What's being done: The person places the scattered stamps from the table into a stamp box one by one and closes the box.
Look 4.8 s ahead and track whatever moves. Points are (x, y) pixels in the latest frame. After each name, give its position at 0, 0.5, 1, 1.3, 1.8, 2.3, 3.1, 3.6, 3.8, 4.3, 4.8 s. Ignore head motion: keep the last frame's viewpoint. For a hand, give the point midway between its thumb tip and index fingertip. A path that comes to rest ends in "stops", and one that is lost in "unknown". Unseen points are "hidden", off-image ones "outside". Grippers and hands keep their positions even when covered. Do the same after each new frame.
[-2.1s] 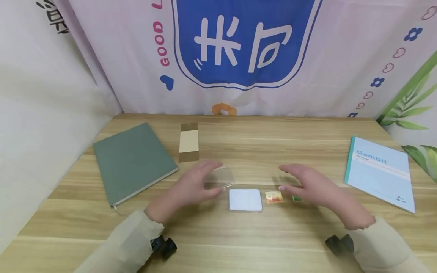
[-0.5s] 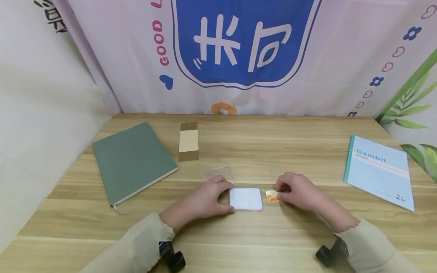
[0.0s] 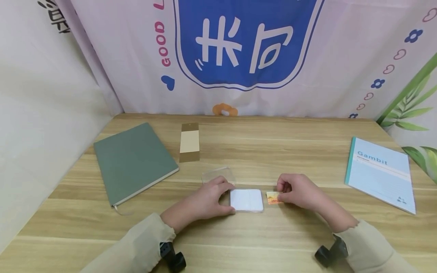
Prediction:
orange and yellow stamp: (274, 198) (275, 194) (264, 192) (256, 192) (242, 197) (238, 199) stops
right hand: (273, 194) (274, 189) (264, 188) (256, 188) (241, 192) (238, 195) (239, 190) (264, 181) (275, 182) (289, 189) (291, 193)

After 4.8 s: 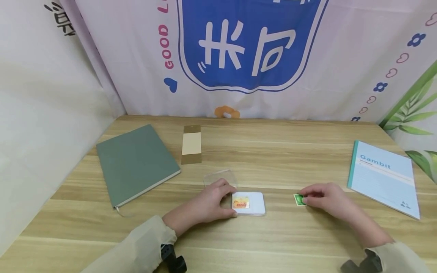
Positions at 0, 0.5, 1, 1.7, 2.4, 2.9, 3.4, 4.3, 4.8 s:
green stamp: (300, 200) (300, 200) (300, 199) (299, 199) (282, 194) (269, 199) (262, 201) (258, 201) (258, 201)
right hand: (293, 196) (293, 197) (295, 197) (293, 194) (278, 190) (266, 194) (258, 196) (253, 196) (253, 197)

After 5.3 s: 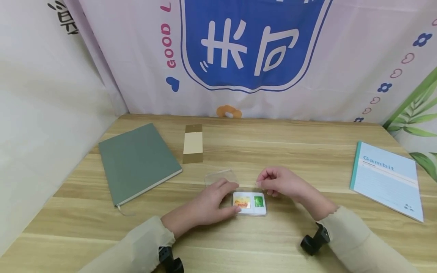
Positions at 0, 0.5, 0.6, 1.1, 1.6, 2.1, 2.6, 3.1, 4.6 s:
clear plastic box lid: (221, 177) (221, 177) (221, 181) (220, 181) (219, 181) (218, 181) (223, 181) (235, 190) (249, 203)
left hand: (234, 197) (212, 182) (209, 181) (204, 184) (205, 184) (203, 182) (206, 183) (216, 189) (232, 203)
right hand: (252, 184) (235, 175) (232, 176) (226, 179) (225, 179) (225, 179) (232, 180) (245, 190) (256, 204)

